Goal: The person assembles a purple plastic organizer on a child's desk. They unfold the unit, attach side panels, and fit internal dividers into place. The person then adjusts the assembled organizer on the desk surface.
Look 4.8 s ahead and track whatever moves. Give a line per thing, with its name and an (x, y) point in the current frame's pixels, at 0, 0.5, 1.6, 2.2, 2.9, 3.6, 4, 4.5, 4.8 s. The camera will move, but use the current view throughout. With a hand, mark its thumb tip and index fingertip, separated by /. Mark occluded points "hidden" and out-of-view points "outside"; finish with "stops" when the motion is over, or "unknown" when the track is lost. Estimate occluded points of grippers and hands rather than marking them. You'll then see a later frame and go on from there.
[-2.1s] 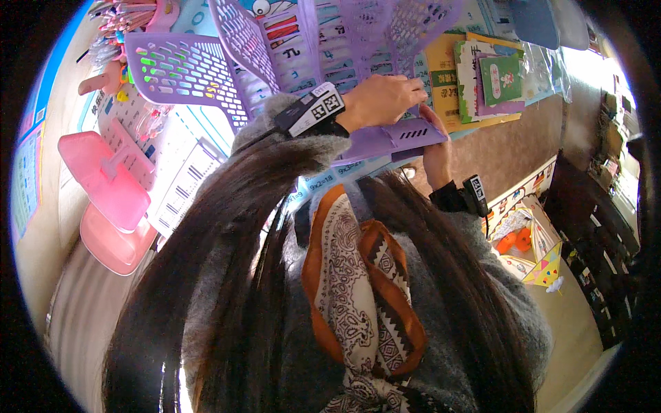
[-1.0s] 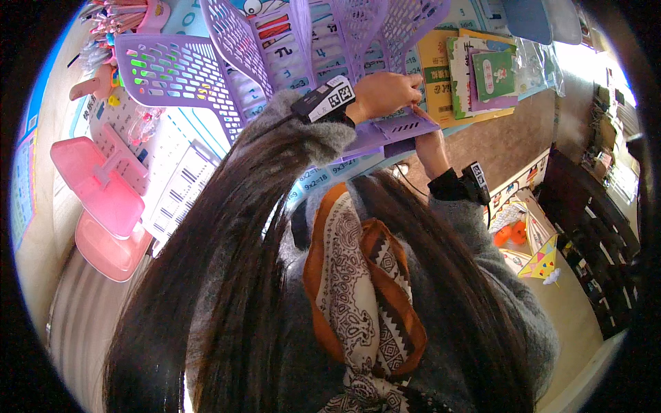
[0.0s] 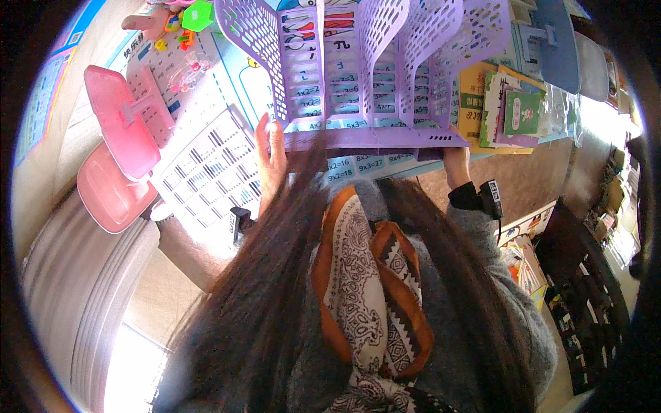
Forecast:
purple plastic file organizer: (367, 67) (370, 69) (366, 72) (368, 74) (366, 75) (359, 76) (357, 73) stops
left hand: (276, 125)/(264, 114) (363, 122)/(379, 124) (359, 124)/(375, 124) (361, 123)/(378, 122) (359, 121)/(377, 122) (355, 123)/(378, 123) (369, 123)/(389, 118) (370, 123)/(385, 120) (369, 121)/(382, 119)
right hand: (444, 133)/(440, 120) (443, 136)/(443, 123) (387, 148)/(382, 135) (391, 153)/(387, 140) (393, 156)/(388, 141) (391, 146)/(385, 139) (394, 145)/(386, 134) (397, 152)/(387, 135) (397, 153)/(387, 136)

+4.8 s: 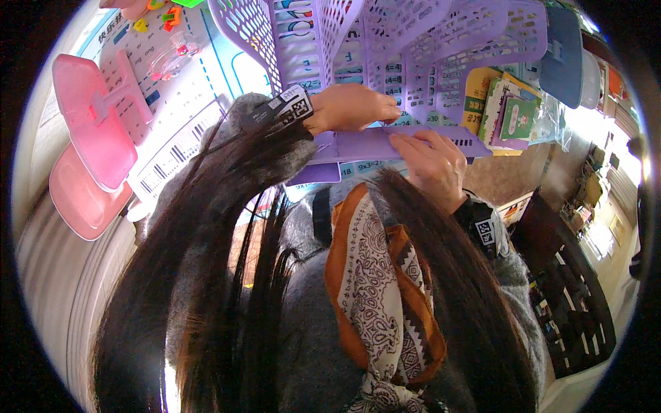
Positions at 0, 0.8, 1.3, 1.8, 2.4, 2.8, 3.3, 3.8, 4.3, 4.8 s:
purple plastic file organizer: (376, 67) (373, 62) (381, 60) (378, 61) (376, 59) (377, 58) (387, 54) (394, 49) (383, 43) (380, 43)
left hand: (373, 120)/(387, 119) (374, 114)/(384, 112) (372, 113)/(381, 110) (376, 113)/(382, 112) (375, 111)/(381, 110) (364, 80)/(384, 77) (336, 104)/(347, 99) (432, 107)/(431, 94) (444, 103)/(449, 101) (443, 102)/(444, 100)
right hand: (406, 158)/(398, 141) (406, 154)/(399, 136) (411, 156)/(403, 136) (413, 155)/(406, 136) (409, 143)/(402, 127) (411, 134)/(403, 116) (480, 130)/(501, 93) (477, 130)/(456, 94) (455, 132)/(442, 97) (450, 137)/(444, 102)

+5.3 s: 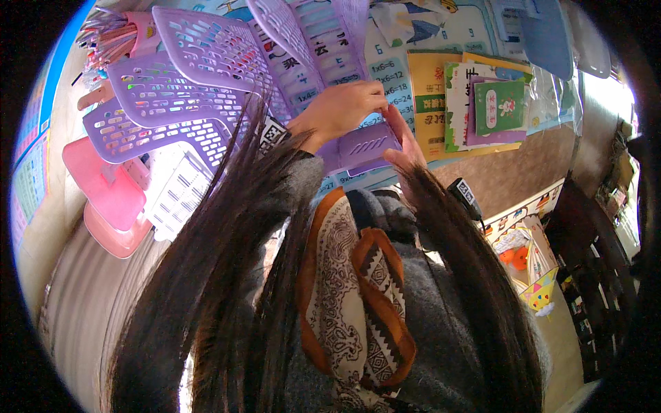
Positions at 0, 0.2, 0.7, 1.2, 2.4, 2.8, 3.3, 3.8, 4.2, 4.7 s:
purple plastic file organizer: (271, 85) (271, 86) (271, 87) (268, 98) (273, 89) (265, 96) (271, 96) (277, 99) (274, 95) (278, 88)
left hand: (376, 111)/(381, 110) (378, 111)/(382, 110) (379, 113)/(383, 109) (182, 177)/(181, 160) (194, 157)/(208, 147) (195, 172)/(191, 159) (334, 165)/(326, 152) (343, 174)/(337, 156) (336, 164)/(339, 152) (343, 183)/(341, 178)
right hand: (385, 152)/(390, 109) (384, 151)/(389, 107) (384, 137)/(391, 103) (394, 134)/(389, 103) (388, 110)/(386, 87) (379, 119)/(401, 82) (326, 120)/(356, 117) (335, 117)/(357, 117) (331, 118)/(352, 112) (323, 116)/(344, 113)

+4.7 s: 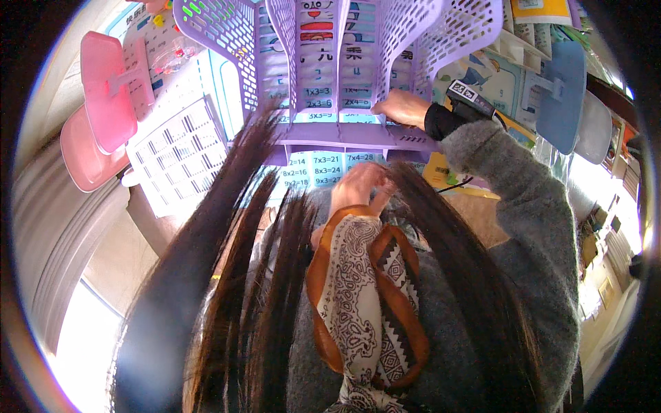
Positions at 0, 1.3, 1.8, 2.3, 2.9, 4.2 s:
purple plastic file organizer: (337, 70) (336, 70) (338, 68) (330, 66) (318, 72) (341, 72)
left hand: (388, 172)/(385, 169) (372, 136)/(385, 151) (379, 136)/(391, 151) (386, 148)/(382, 140) (341, 143)/(351, 160) (363, 148)/(355, 149)
right hand: (374, 111)/(387, 117) (402, 110)/(405, 122) (409, 154)/(414, 122) (408, 146)/(416, 117) (403, 135)/(402, 131) (381, 141)/(391, 150)

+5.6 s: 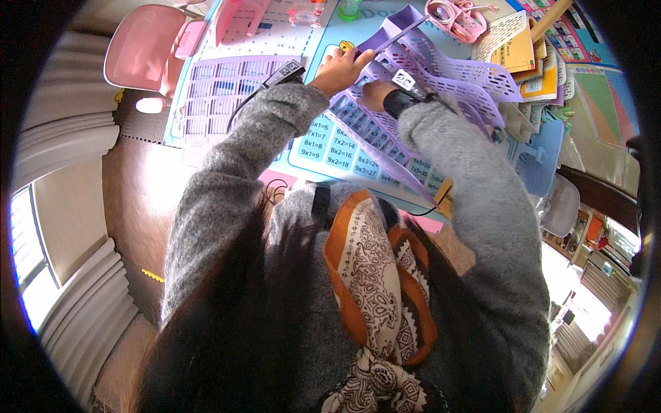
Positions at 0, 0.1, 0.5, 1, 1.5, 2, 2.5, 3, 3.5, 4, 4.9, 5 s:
left hand: (361, 67)/(372, 53) (358, 64)/(366, 51) (360, 73)/(363, 62) (349, 74)/(346, 62) (375, 49)/(365, 42) (394, 55)/(394, 43) (401, 64)/(373, 37) (395, 62)/(383, 43) (391, 55)/(380, 42) (397, 50)/(374, 37) (420, 33)/(396, 25) (420, 32)/(396, 23)
right hand: (353, 104)/(365, 97) (349, 101)/(359, 95) (349, 104)/(352, 104) (338, 110)/(338, 111) (405, 127)/(416, 131) (373, 77)/(376, 78) (371, 75)/(373, 74) (368, 73)/(371, 71) (368, 74)/(370, 74) (374, 77)/(372, 76) (388, 63)/(389, 65) (389, 61)/(390, 62)

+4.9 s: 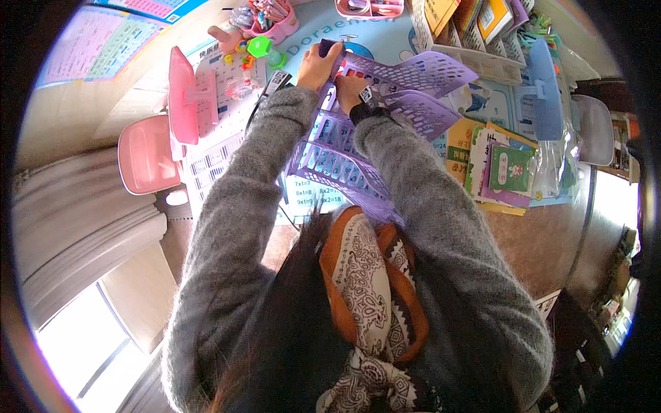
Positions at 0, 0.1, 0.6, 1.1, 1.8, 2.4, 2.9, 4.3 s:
purple plastic file organizer: (359, 126) (359, 128) (363, 123) (374, 129) (371, 124) (359, 125) (354, 129) (359, 131)
left hand: (340, 46)/(321, 49) (339, 46)/(321, 47) (334, 31)/(318, 34) (346, 43)/(343, 33) (351, 45)/(329, 46) (330, 57)/(323, 46) (323, 79)/(317, 70) (309, 119)/(306, 109)
right hand: (337, 87)/(341, 87) (335, 85)/(339, 85) (370, 12)/(373, 9) (383, 36)/(389, 27) (360, 64)/(362, 63) (347, 66)/(349, 62) (349, 96)/(352, 96) (334, 131)/(335, 129)

